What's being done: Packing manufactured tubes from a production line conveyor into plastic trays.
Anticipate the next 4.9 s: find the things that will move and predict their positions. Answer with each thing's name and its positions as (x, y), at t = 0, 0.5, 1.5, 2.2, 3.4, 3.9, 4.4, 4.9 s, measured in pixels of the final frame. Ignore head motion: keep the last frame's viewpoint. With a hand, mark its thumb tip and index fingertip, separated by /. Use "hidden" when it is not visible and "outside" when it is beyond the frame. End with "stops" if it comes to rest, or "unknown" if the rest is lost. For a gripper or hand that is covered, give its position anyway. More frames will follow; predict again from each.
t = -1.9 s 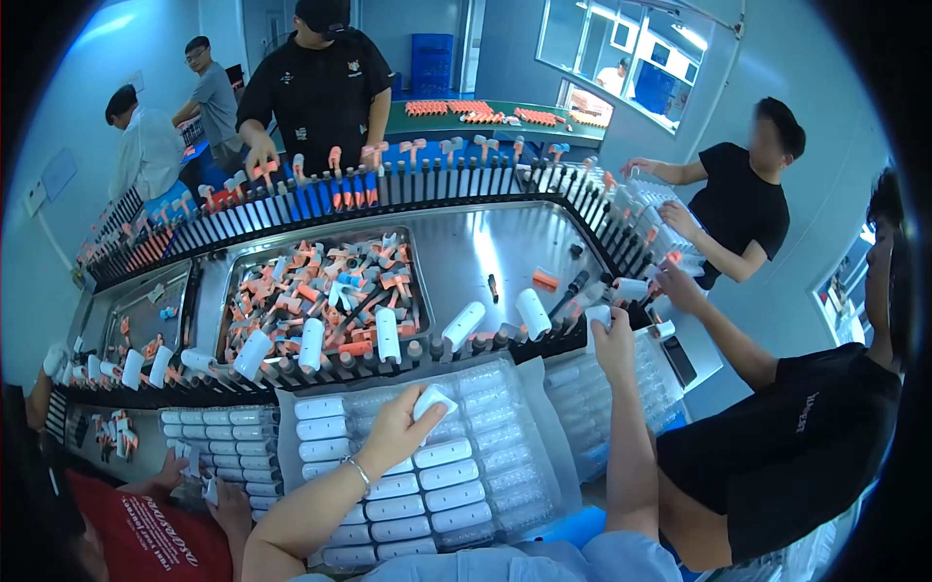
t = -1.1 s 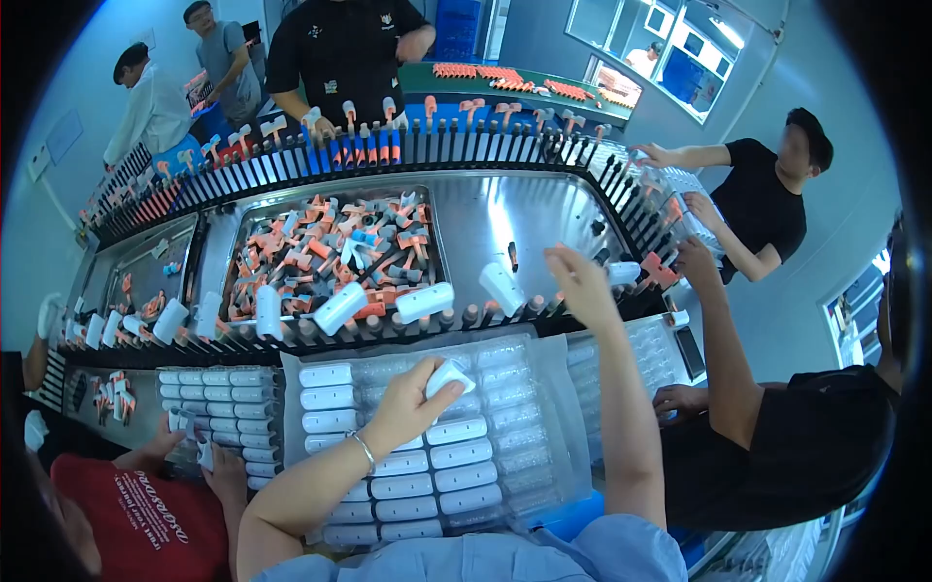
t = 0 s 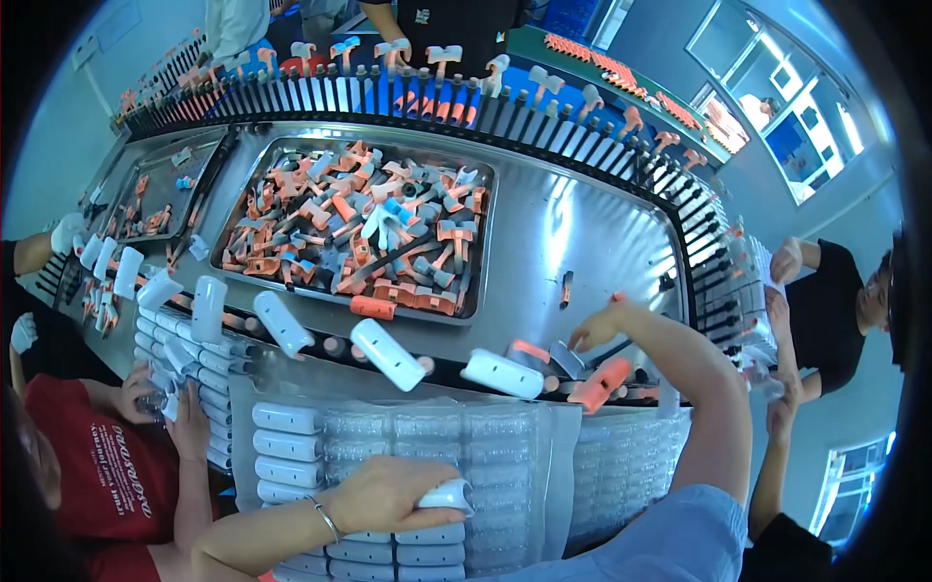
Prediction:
white plastic tube shell: (444, 496) (453, 483) (449, 525) (308, 297) (177, 247) hidden hidden hidden
white plastic tube shell: (568, 359) (575, 267) (665, 424) (539, 529) (618, 450) (510, 306) (378, 326) (378, 326)
white plastic tube shell: (285, 419) (285, 419) (285, 419) (285, 419) (285, 419) (285, 419) (328, 396) (492, 383)
left hand: (459, 519)/(455, 483) (468, 505)/(461, 468) (455, 552)/(461, 516) (317, 315)/(304, 269) (180, 253)/(160, 243) (268, 423)/(268, 409) (336, 413)/(338, 389) (513, 406)/(489, 363)
right hand: (581, 352)/(573, 345) (577, 253)/(582, 273) (686, 355)/(645, 317) (553, 497)/(527, 447) (605, 428)/(608, 403) (488, 306)/(521, 291) (424, 531)/(432, 514) (422, 520)/(437, 508)

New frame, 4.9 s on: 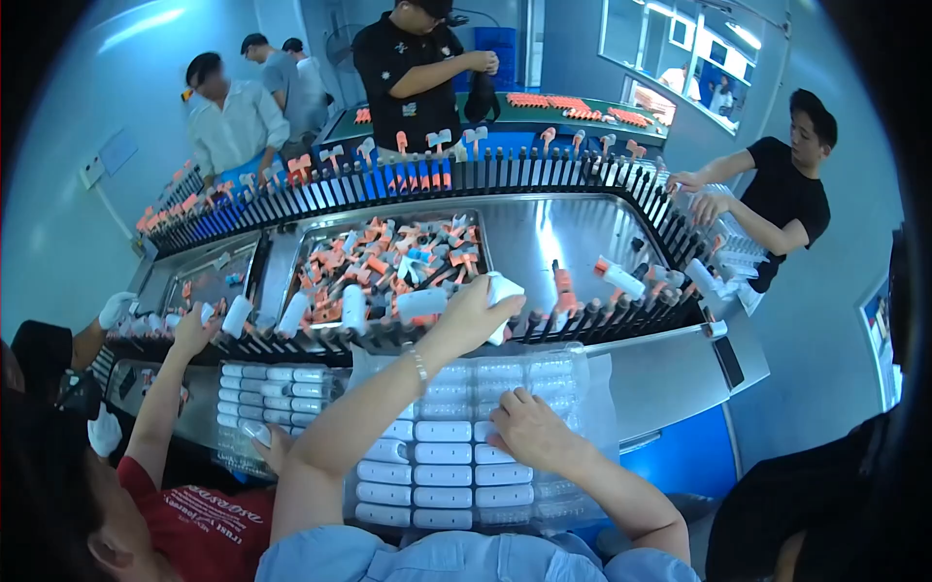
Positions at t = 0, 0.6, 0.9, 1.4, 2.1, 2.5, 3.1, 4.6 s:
white plastic tube shell: (502, 301) (465, 272) hidden hidden hidden hidden hidden hidden
white plastic tube shell: (491, 432) (628, 304) (564, 282) (408, 300) (408, 300) hidden hidden hidden
white plastic tube shell: (498, 454) (498, 454) (498, 454) (498, 454) (596, 301) (528, 284) hidden hidden
white plastic tube shell: (443, 432) (443, 432) (443, 432) (443, 432) (458, 399) (424, 323) (368, 303) hidden
white plastic tube shell: (502, 474) (502, 474) (502, 474) (502, 474) (502, 474) (502, 474) (502, 474) (630, 279)
left hand: (516, 300)/(497, 294) (480, 291)/(471, 282) (437, 303)/(422, 292) (433, 406)/(428, 397) (449, 411)/(444, 390) (433, 323)/(417, 315) (371, 308)/(359, 288) (372, 439)/(370, 422)
right hand: (492, 439)/(501, 423) (623, 304)/(636, 295) (557, 280)/(568, 271) (502, 419)/(500, 407) (599, 314)/(605, 297) (532, 294)/(543, 285) (513, 449)/(514, 440) (624, 286)/(622, 264)

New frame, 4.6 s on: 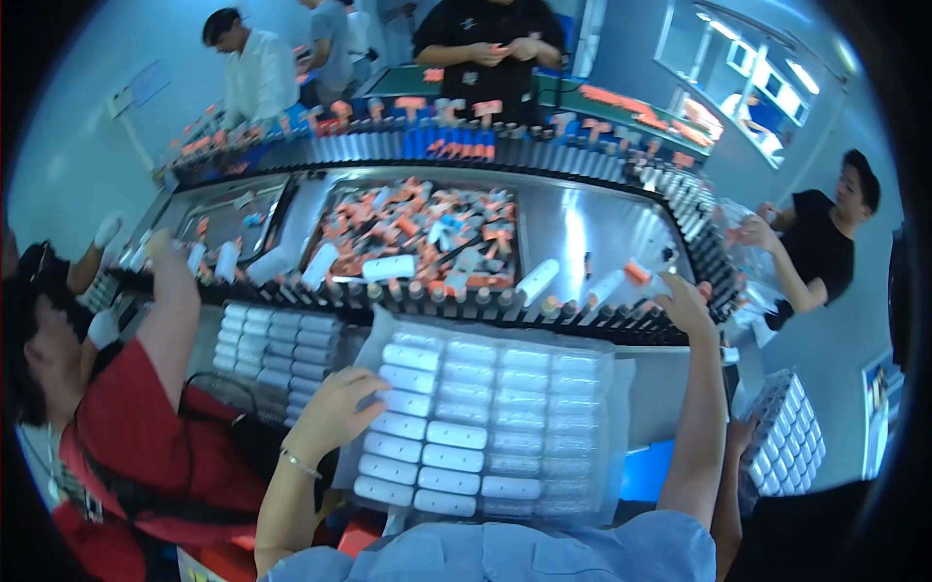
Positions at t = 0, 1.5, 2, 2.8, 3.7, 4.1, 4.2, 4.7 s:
white plastic tube shell: (511, 487) (497, 482) (630, 333) (524, 278) hidden hidden hidden hidden
white plastic tube shell: (411, 356) (518, 260) (445, 243) hidden hidden hidden hidden hidden
white plastic tube shell: (406, 380) (406, 380) (406, 380) (413, 372) (448, 338) (450, 346) (450, 342) (401, 309)
white plastic tube shell: (456, 435) (456, 435) (456, 435) (456, 435) (561, 307) (528, 274) (517, 275) (444, 268)
left hand: (383, 409)/(385, 390) (530, 261)/(504, 261) (453, 264)/(436, 249) (407, 368)/(407, 348) (463, 346)/(452, 325) (461, 353)/(451, 332) (458, 349)/(449, 329) (394, 288)/(405, 295)
right hand: (659, 296)/(661, 274) (501, 494)/(505, 474) (630, 340)/(637, 322) (510, 302)/(513, 272) (571, 326)/(580, 313) (533, 288)/(544, 278) (519, 291)/(530, 272) (417, 400)/(418, 391)

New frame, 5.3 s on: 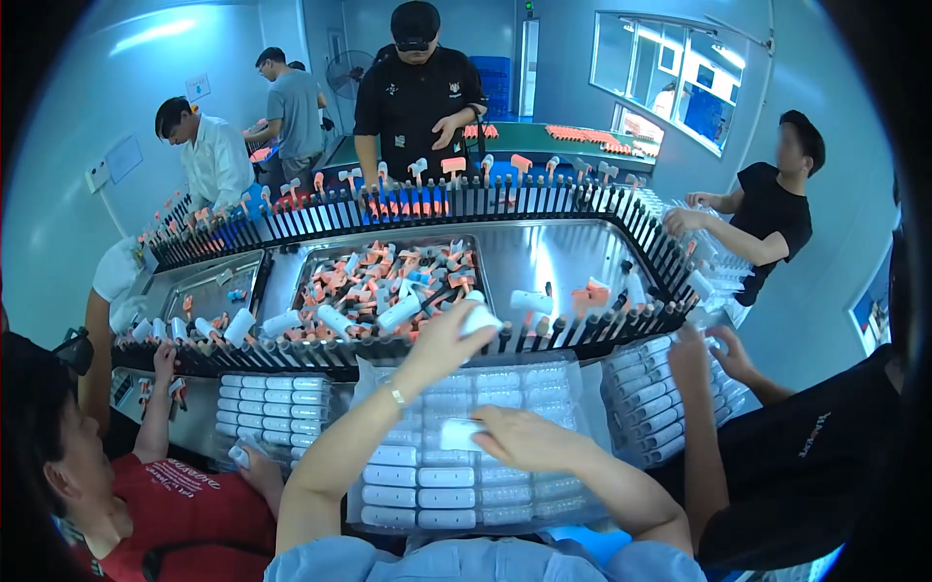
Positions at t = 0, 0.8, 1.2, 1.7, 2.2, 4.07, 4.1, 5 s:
white plastic tube shell: (479, 320) (481, 292) hidden hidden hidden hidden hidden hidden
white plastic tube shell: (462, 434) (544, 437) (550, 410) (550, 410) (546, 410) (515, 395) (508, 393) (524, 399)
white plastic tube shell: (446, 477) (446, 477) (446, 477) (446, 477) (456, 476) (460, 441) (454, 442) (465, 438)
left hand: (492, 331)/(482, 309) (494, 302)/(482, 297) (435, 311)/(422, 292) (436, 410)/(435, 387) (464, 492)/(461, 466) (479, 453)/(469, 430) stops
right hand: (475, 443)/(477, 422) (545, 440)/(546, 431) (552, 412)/(550, 404) (548, 413)/(546, 399) (545, 414)/(548, 397) (523, 399)/(532, 384) (517, 398)/(526, 382) (523, 407)/(530, 387)

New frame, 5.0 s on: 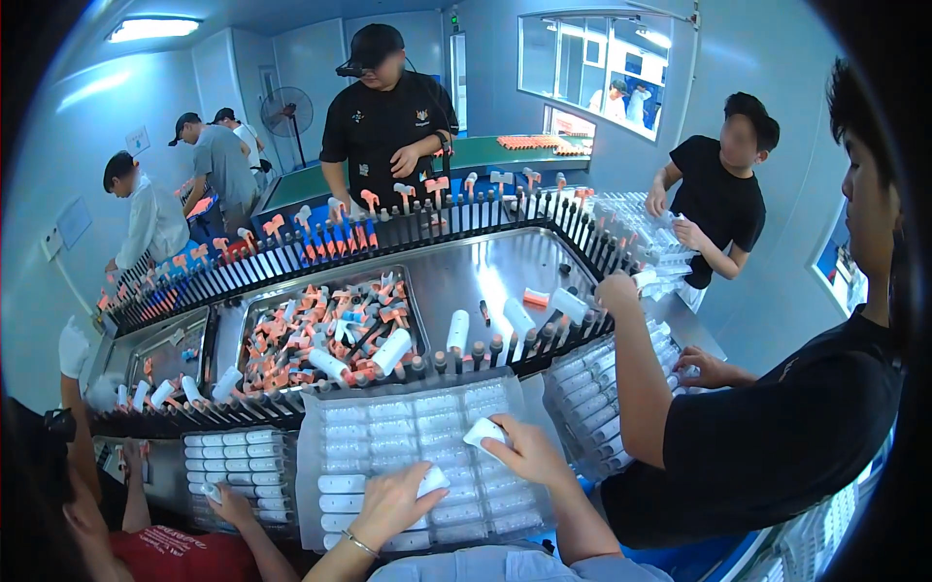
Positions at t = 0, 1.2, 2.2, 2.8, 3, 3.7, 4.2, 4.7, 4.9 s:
white plastic tube shell: (485, 436) (479, 421) (514, 347) (426, 321) hidden hidden hidden hidden hidden
white plastic tube shell: (430, 482) (438, 465) (412, 479) (404, 473) (381, 475) (448, 416) (464, 386) (464, 389) (491, 382)
white plastic tube shell: (424, 544) (424, 544) (424, 544) (424, 544) (424, 544) (424, 544) (374, 503) (381, 485) (380, 490)
left hand: (446, 492)/(427, 469) (457, 483)/(443, 462) (426, 489)/(415, 467) (421, 485)/(408, 461) (407, 485)/(372, 450) (326, 503)/(321, 485) (383, 515)/(375, 497) (393, 494)/(385, 476) (402, 501)/(389, 481)
right hand: (484, 446)/(490, 423) (486, 429)/(489, 415) (510, 340)/(520, 334) (425, 331)/(433, 311) (399, 387)/(394, 355) (465, 425)/(466, 403) (476, 400)/(475, 377) (466, 394)/(474, 378) (490, 379)/(500, 371)

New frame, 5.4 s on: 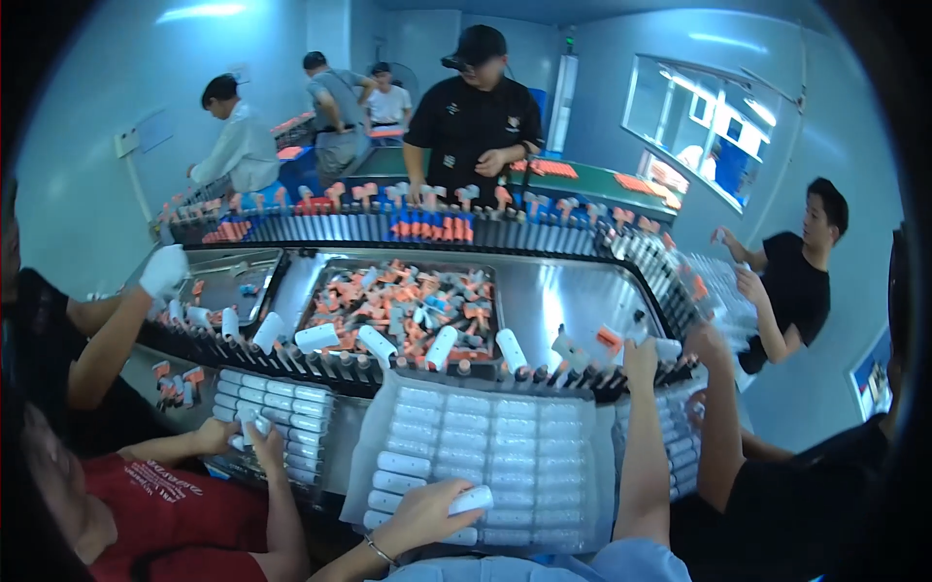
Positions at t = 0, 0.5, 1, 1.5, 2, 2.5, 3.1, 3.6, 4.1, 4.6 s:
white plastic tube shell: (470, 501) (476, 527) (471, 544) (476, 535) (479, 533) (467, 541) (464, 519) (488, 507) (483, 507) (483, 502)
white plastic tube shell: (403, 464) (403, 464) (390, 466) (556, 344) (546, 340) hidden hidden hidden hidden hidden
white plastic tube shell: (398, 483) (398, 483) (398, 483) (398, 483) (398, 483) (389, 486) (456, 425) (581, 410) (569, 423) (568, 418)
left hand: (477, 514)/(468, 488) (485, 542)/(482, 513) (479, 562)/(483, 533) (484, 552)/(484, 523) (490, 551)/(488, 522) (476, 559)/(476, 527) (469, 534)/(458, 504) (497, 520)/(482, 496) (493, 519)/(480, 493) (492, 516)/(477, 491)
right hand: (620, 339)/(634, 340) (559, 338)/(566, 316) (401, 468)/(407, 460) (569, 359)/(575, 344) (550, 349)/(553, 338) (398, 484)/(400, 476) (467, 432)/(462, 411) (576, 406)/(576, 399) (567, 415)/(569, 407) (567, 410)/(570, 404)

